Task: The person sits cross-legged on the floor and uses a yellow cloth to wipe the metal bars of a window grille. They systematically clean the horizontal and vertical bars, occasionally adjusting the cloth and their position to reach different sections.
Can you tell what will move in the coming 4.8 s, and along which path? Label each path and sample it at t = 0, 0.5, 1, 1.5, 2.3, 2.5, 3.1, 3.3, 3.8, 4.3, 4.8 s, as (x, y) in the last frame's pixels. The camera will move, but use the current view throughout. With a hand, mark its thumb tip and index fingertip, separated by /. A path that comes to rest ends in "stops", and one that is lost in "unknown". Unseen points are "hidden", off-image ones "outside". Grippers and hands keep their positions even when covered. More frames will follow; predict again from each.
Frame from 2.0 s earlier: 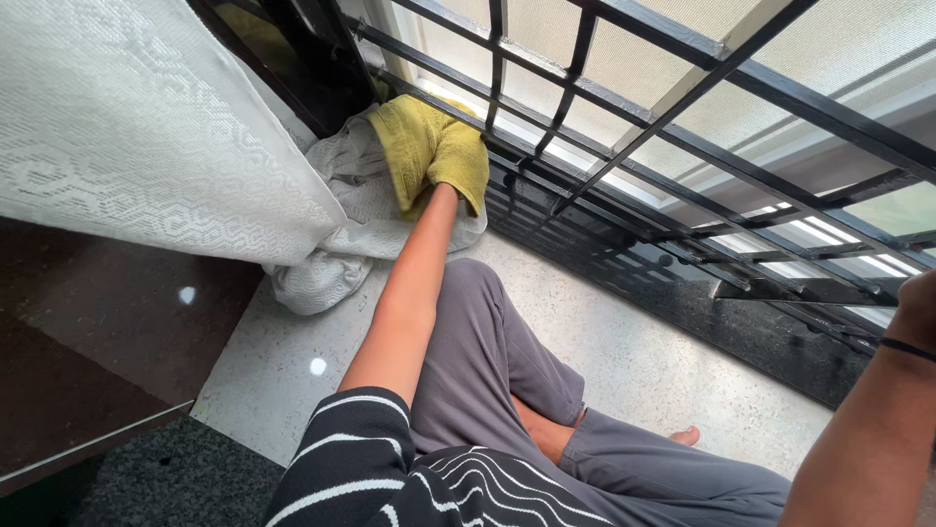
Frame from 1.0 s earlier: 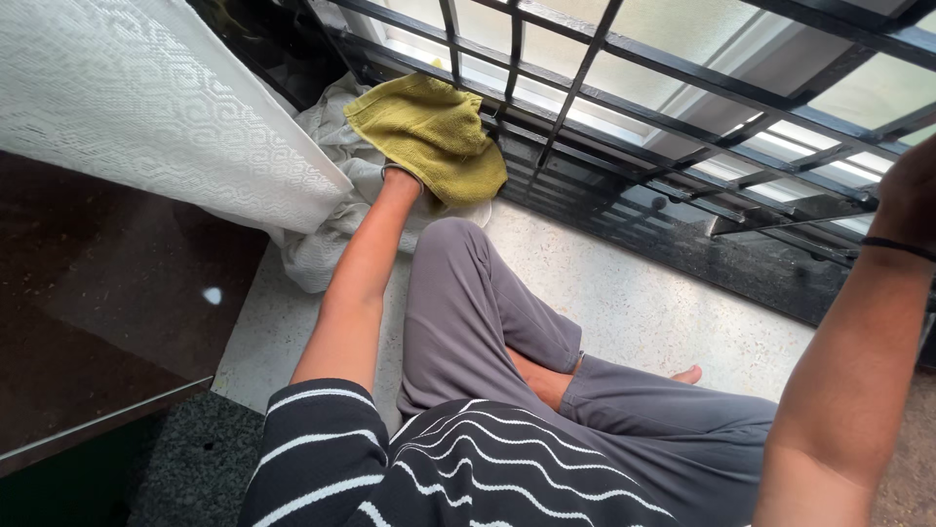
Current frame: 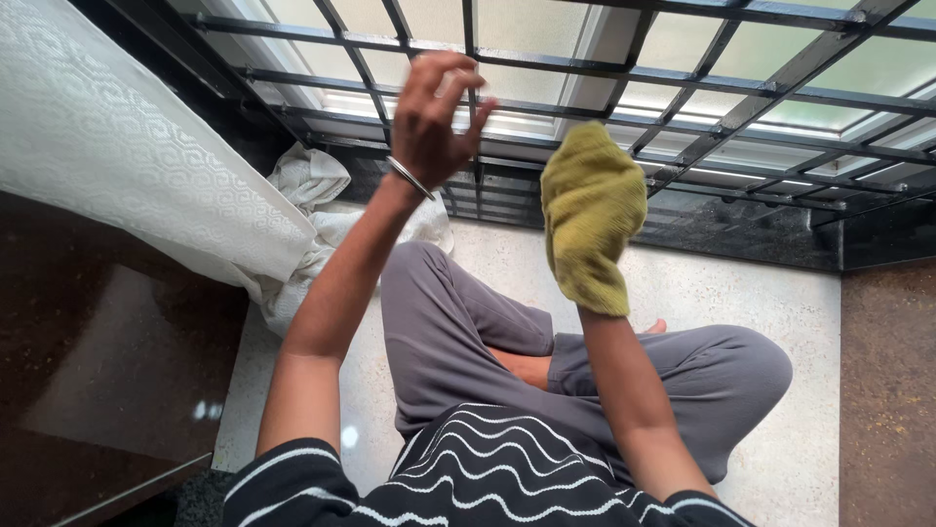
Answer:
yellow cloth: (592, 212) (487, 143) (569, 256) (538, 143) (526, 69) (522, 82) (500, 95) (506, 78) (535, 73) (492, 158) (384, 145)
white lace curtain: (183, 190) (183, 190) (183, 190) (183, 190) (183, 190) (183, 190) (183, 190) (183, 190) (117, 231) (112, 247) (96, 264)
left hand: (496, 99)/(479, 84) (446, 52)/(431, 60) (441, 37)/(430, 43) (434, 30)/(424, 37) (446, 29)/(432, 40) (446, 28)/(431, 35) (444, 31)/(430, 28) (432, 89)/(435, 51) (277, 292)/(280, 260) (290, 245)/(279, 205) (366, 221)/(343, 193)
right hand: (558, 192)/(573, 167) (441, 147)/(437, 116) (583, 247)/(580, 237) (596, 97)/(592, 96) (491, 136)/(509, 77) (482, 93)/(484, 63) (473, 85)/(463, 56) (488, 74)/(476, 62) (519, 100)/(520, 111) (480, 198)/(460, 161) (377, 168)/(350, 146)

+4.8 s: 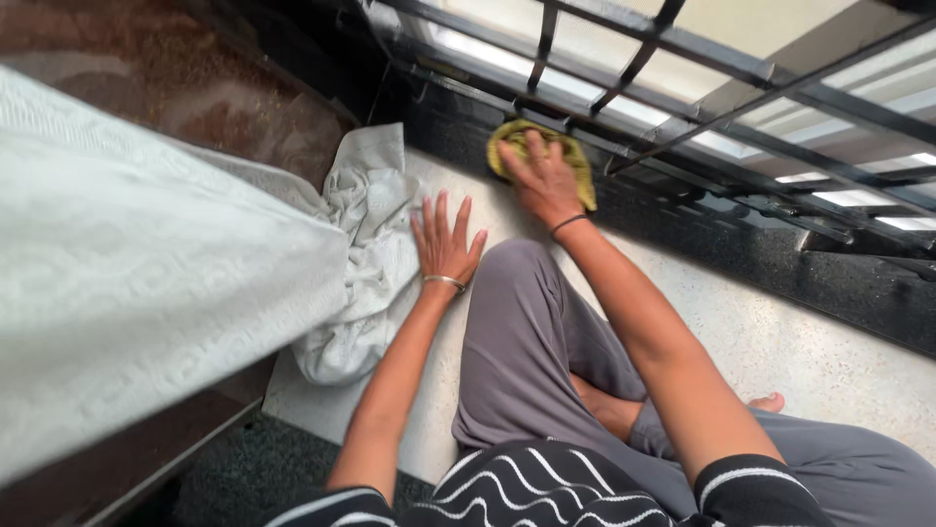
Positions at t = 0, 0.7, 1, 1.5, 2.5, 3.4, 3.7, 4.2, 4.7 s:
yellow cloth: (538, 158) (476, 153) (507, 142) (460, 131) (803, 362) outside (922, 513) outside (893, 485)
left hand: (485, 238)/(471, 199) (476, 231)/(458, 201) (475, 226)/(456, 192) (479, 229)/(463, 191) (678, 337)/(681, 311) (693, 366)/(715, 304) (689, 369)/(710, 304) (687, 364)/(710, 297) (694, 363)/(712, 297)
right hand: (519, 181)/(499, 148) (479, 199)/(438, 175) (480, 191)/(456, 158) (440, 152)/(411, 129) (769, 368)/(780, 325) outside outside outside outside

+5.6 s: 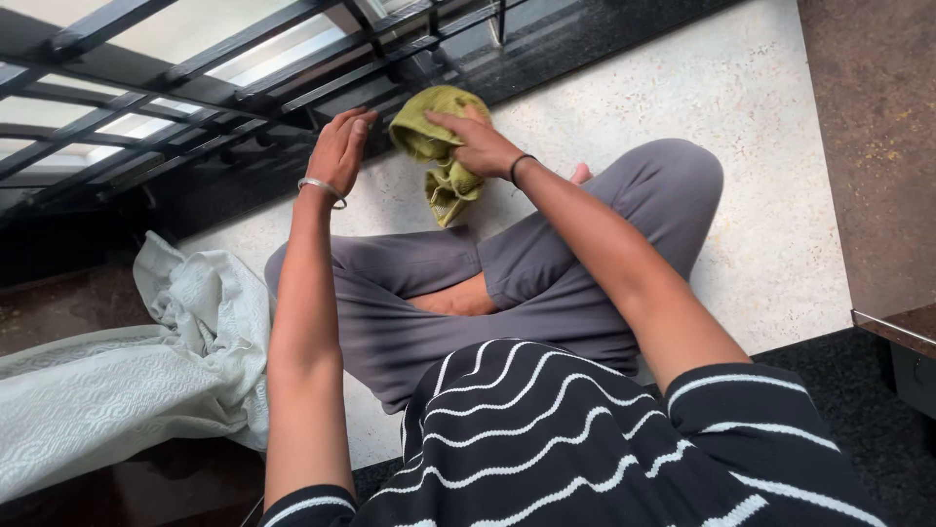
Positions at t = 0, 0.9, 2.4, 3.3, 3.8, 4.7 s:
yellow cloth: (439, 143) (432, 86) outside (448, 116) (269, 156) (333, 82)
left hand: (359, 124)/(372, 117) (288, 140)/(269, 108) (479, 109)/(457, 49) (402, 126)/(448, 99) (310, 161)/(287, 143) (358, 125)/(280, 70)
right hand: (461, 142)/(426, 103) (457, 124)/(421, 124) (566, 16)/outside (491, 164)/(444, 115) (500, 89)/(476, 66) (420, 143)/(410, 108)

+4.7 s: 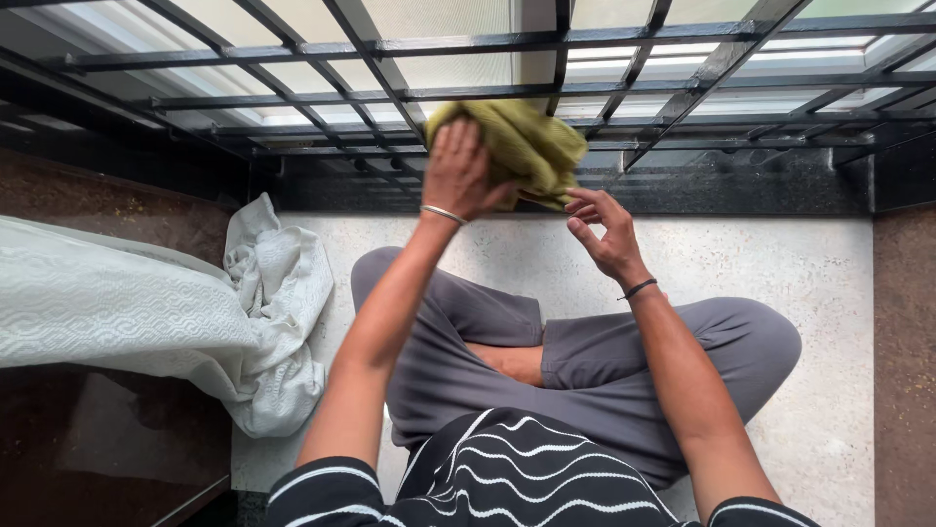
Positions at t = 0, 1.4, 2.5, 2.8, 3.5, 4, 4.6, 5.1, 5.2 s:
yellow cloth: (512, 149) (776, 219) (660, 106) (779, 77) (674, 89) (689, 66) (663, 117) (814, 118) (780, 73)
left hand: (512, 187)/(478, 123) (745, 219)/(758, 191) (639, 72)/(660, 29) (632, 73)/(654, 33) (639, 66)/(660, 26) (626, 70)/(652, 28) (636, 98)/(647, 36) (604, 96)/(637, 33) (603, 91)/(640, 26)
right hand: (565, 221)/(567, 193) (828, 207)/(854, 184) (671, 94)/(697, 65) (777, 81)/(827, 53) (685, 83)/(722, 31) (672, 87)/(694, 48) (696, 91)/(691, 68) (872, 95)/outside (859, 51)/outside

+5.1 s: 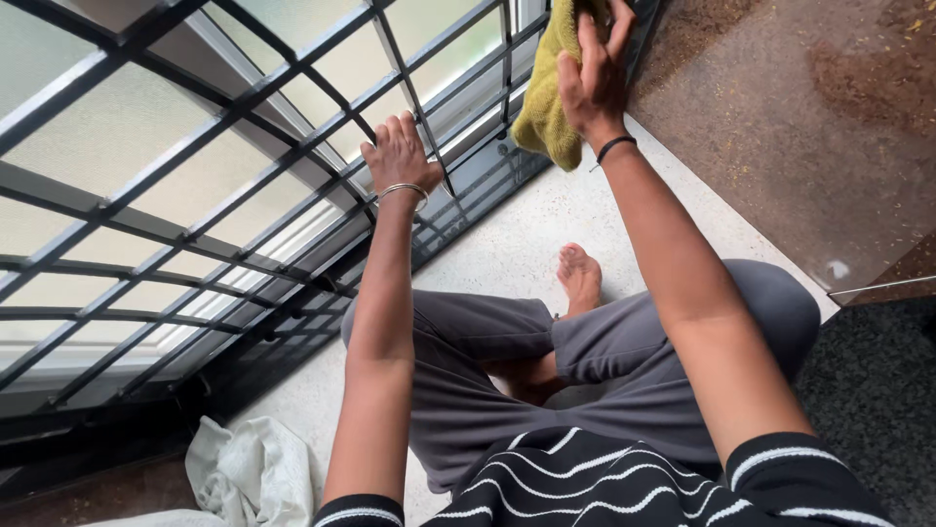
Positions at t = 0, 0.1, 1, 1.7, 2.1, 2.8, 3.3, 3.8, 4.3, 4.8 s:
yellow cloth: (553, 88) (506, 80) (505, 26) (501, 16) (528, 1) (497, 12) outside outside (503, 21) (473, 73)
left hand: (418, 174)/(405, 123) (414, 172)/(402, 118) (407, 164)/(404, 127) (403, 141)/(395, 130) (400, 154)/(394, 128) (397, 153)/(392, 133) (404, 151)/(400, 123) (407, 153)/(402, 126) (412, 152)/(403, 120) (414, 145)/(404, 115)
right hand: (569, 52)/(582, 3) (536, 36)/outside (504, 39)/(490, 8) (474, 74)/(489, 25) (540, 13)/outside (516, 51)/(517, 3) (552, 5)/outside outside (507, 21)/outside (489, 76)/(480, 48)

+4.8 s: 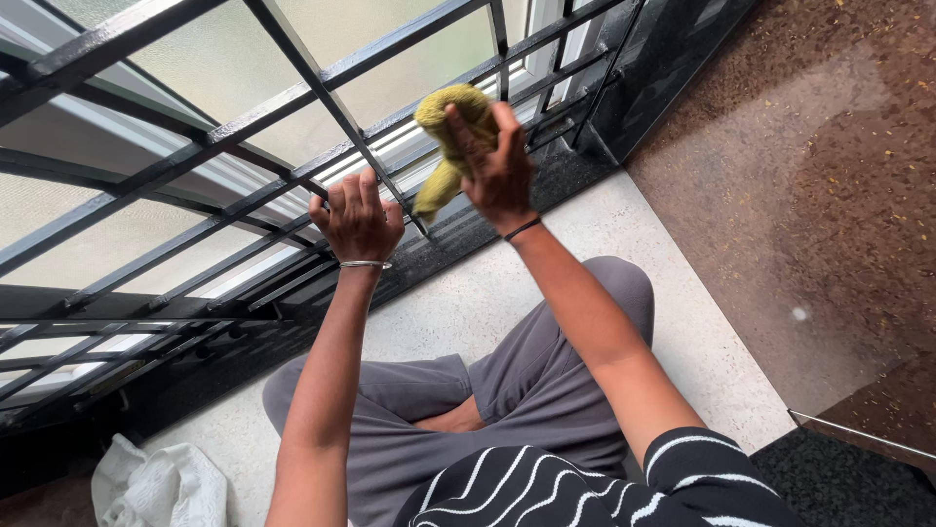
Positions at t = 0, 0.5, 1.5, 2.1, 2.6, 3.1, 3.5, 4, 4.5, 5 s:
yellow cloth: (450, 141) (483, 175) (492, 192) (520, 200) (531, 174) (494, 193) (470, 216) (442, 229) (431, 249) (443, 244)
left hand: (378, 205)/(369, 174) (378, 207)/(371, 176) (383, 209)/(377, 181) (381, 205)/(376, 179) (383, 211)/(373, 185) (383, 212)/(370, 186) (399, 212)/(372, 188) (383, 225)/(368, 183) (375, 208)/(367, 186) (371, 215)/(365, 193)
right hand: (468, 144)/(461, 120) (507, 172)/(507, 118) (501, 194)/(519, 142) (536, 184)/(526, 138) (550, 167)/(551, 130) (503, 203)/(509, 168) (474, 225)/(483, 186) (455, 236)/(438, 195) (445, 251)/(427, 208) (462, 235)/(443, 201)

